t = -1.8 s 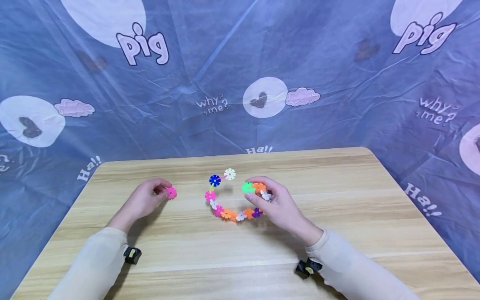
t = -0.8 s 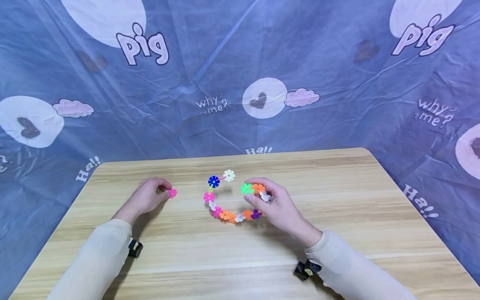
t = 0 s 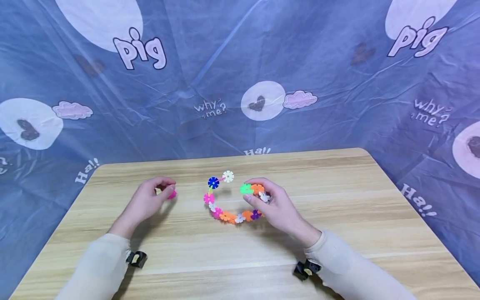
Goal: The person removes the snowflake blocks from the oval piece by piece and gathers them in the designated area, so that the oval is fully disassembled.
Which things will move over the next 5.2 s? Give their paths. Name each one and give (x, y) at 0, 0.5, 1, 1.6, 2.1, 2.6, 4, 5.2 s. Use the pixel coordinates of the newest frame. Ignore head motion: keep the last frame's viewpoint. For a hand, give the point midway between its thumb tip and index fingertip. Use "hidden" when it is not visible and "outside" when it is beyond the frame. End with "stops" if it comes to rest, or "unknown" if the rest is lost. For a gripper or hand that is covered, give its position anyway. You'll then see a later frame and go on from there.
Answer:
open oval chain of multicolored snowflake blocks: (235, 218) (238, 220) (238, 221) (237, 221) (237, 222) (236, 223) (243, 224) (242, 223)
green snowflake block: (246, 189) (248, 191) (248, 192) (247, 192) (246, 194) (244, 196) (239, 187) (234, 188)
left hand: (176, 186) (203, 190) (214, 193) (232, 196) (242, 200) (244, 201) (249, 195) (243, 195)

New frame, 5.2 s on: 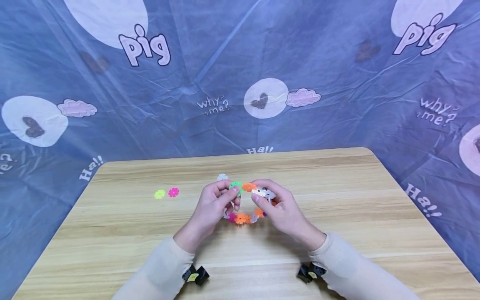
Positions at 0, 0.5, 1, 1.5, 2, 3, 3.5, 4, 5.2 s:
green snowflake block: (235, 185) (233, 187) (223, 187) (214, 189) (203, 189) (191, 190) (187, 193) stops
left hand: (244, 192) (240, 188) (228, 188) (219, 191) (207, 192) (193, 192) (190, 194) stops

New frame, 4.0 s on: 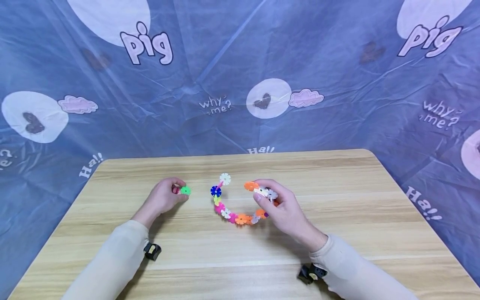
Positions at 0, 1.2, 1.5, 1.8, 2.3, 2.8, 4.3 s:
left hand: (189, 192) (189, 192) (194, 189) (205, 190) (222, 190) (242, 191) (249, 190)

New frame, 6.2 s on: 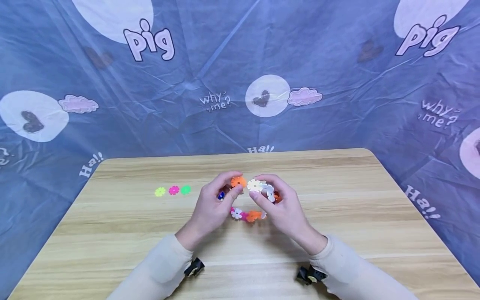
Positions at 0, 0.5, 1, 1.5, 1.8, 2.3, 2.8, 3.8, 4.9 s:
open oval chain of multicolored snowflake blocks: (251, 217) (252, 216) (252, 216) (247, 209) (246, 210) (247, 209) (246, 210) (246, 210) (242, 206)
orange snowflake block: (238, 182) (236, 184) (226, 180) (211, 169) (205, 168) (198, 168) (192, 168) (193, 177) (193, 176)
white snowflake block: (254, 185) (255, 185) (256, 185) (252, 180) (251, 180) (252, 181) (252, 181) (251, 180) (248, 177)
left hand: (247, 184) (242, 187) (232, 184) (220, 176) (214, 173) (205, 172) (199, 171) (200, 183) (201, 182)
right hand: (257, 189) (258, 189) (259, 189) (255, 183) (254, 184) (254, 184) (254, 184) (254, 184) (250, 181)

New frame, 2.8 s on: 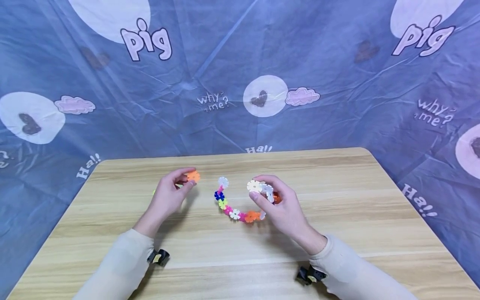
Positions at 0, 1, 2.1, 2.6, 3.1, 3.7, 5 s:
orange snowflake block: (193, 177) (194, 185) (193, 184) (196, 188) stops
white snowflake block: (254, 187) (254, 186) (250, 183) (252, 185) (252, 185) (250, 181) (241, 183)
left hand: (198, 177) (199, 189) (201, 187) (202, 186) (209, 186) (227, 184) (244, 188)

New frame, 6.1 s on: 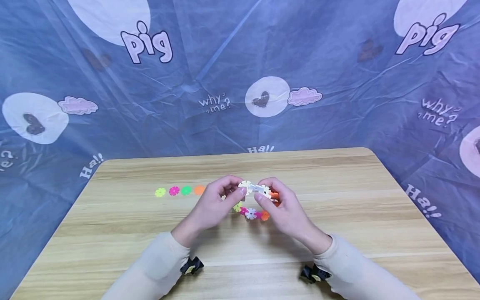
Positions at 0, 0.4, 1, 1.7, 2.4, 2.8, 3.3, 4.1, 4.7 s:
white snowflake block: (245, 187) (245, 190) (244, 191) (240, 194) (223, 194) (214, 195) (196, 193) (179, 198) (169, 200)
left hand: (250, 190) (252, 194) (250, 197) (248, 199) (228, 194) (217, 194) (200, 192) (180, 198) (167, 197)

